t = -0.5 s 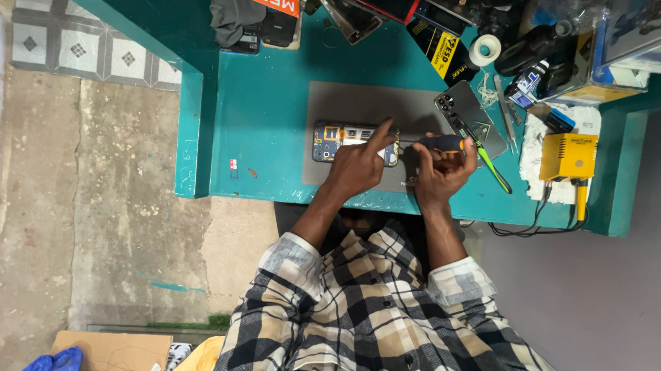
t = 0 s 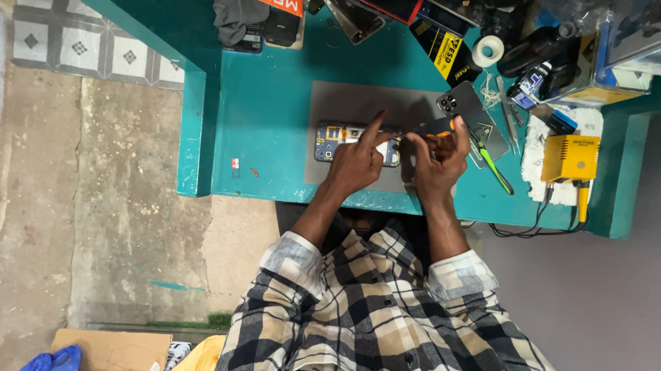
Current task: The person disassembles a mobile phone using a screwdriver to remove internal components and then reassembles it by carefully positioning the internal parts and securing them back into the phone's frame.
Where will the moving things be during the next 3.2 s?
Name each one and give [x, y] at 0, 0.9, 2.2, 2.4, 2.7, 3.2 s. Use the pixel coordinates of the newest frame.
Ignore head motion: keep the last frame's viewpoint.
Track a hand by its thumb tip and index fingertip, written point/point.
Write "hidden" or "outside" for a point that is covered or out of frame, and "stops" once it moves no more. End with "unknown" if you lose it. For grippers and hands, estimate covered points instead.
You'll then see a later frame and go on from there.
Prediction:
dark blue and orange screwdriver: [433, 129] [427, 131] [407, 118] stops
left hand: [374, 155]/[380, 110] [375, 155]/[378, 110] [331, 152]/[318, 118] [340, 158]/[319, 119] [347, 172]/[319, 116] [348, 171]/[320, 116]
right hand: [413, 136]/[460, 119] [409, 136]/[450, 121] [402, 136]/[420, 98] [400, 137]/[419, 98] [398, 132]/[419, 94] [399, 132]/[422, 98]

